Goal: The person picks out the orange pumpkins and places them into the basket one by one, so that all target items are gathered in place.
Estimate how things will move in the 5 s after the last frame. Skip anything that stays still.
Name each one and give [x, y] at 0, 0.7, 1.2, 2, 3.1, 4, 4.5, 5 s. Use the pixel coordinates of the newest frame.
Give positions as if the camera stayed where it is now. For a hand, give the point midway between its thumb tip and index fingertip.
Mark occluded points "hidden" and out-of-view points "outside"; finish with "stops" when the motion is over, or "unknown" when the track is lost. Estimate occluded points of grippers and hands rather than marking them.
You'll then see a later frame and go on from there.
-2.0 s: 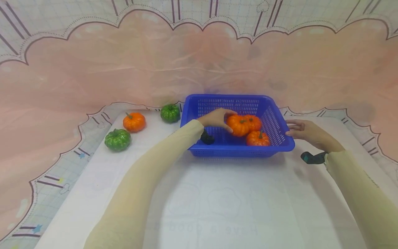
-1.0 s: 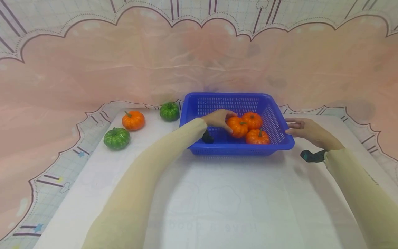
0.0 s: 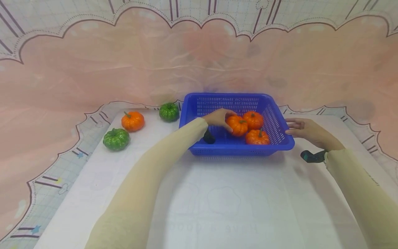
left hand: [231, 123] [231, 125] [230, 126] [229, 127] [229, 126] [230, 122] [230, 115] [231, 110]

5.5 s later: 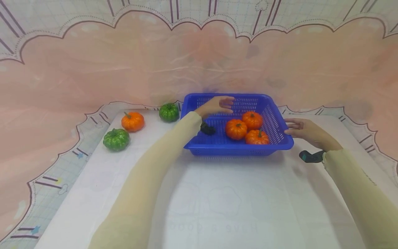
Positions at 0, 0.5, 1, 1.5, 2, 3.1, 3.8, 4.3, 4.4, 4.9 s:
left hand: [230, 105] [225, 102] [216, 101] [200, 101] [183, 99] [145, 99] [135, 101] [131, 104] stops

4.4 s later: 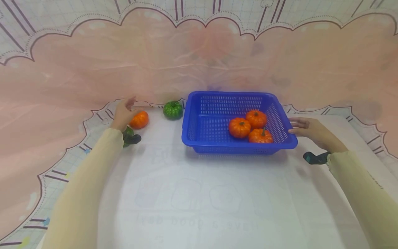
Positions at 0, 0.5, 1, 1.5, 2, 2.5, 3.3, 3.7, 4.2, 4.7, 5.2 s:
small orange pumpkin: [139, 120] [139, 120] [139, 120] [139, 120] [140, 119] [141, 119] [143, 118] [145, 118] [146, 118] stops
left hand: [135, 102] [134, 103] [133, 103] [132, 105] [133, 106] [133, 107] [136, 109] [136, 109] [138, 109] [142, 109] [142, 112]

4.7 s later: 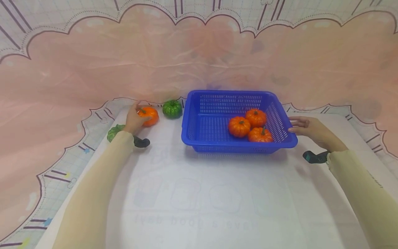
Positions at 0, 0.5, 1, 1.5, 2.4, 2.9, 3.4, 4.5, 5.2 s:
small orange pumpkin: [148, 116] [148, 116] [151, 116] [151, 116] [151, 116] [151, 116] [153, 116] [152, 113] [153, 108]
left hand: [141, 108] [141, 111] [145, 113] [145, 115] [143, 116] [143, 116] [144, 116] [145, 112] [146, 107]

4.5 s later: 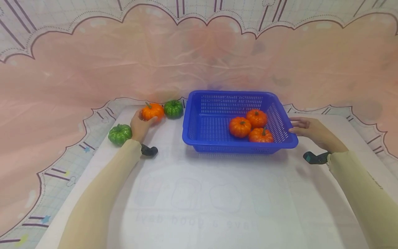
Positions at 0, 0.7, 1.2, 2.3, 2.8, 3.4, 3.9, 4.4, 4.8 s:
small orange pumpkin: [153, 113] [154, 108] [152, 101] [155, 94] [164, 94] [184, 94] [200, 100] [214, 109] [221, 117]
left hand: [146, 112] [148, 107] [146, 101] [147, 91] [156, 91] [177, 90] [193, 95] [208, 105] [216, 114]

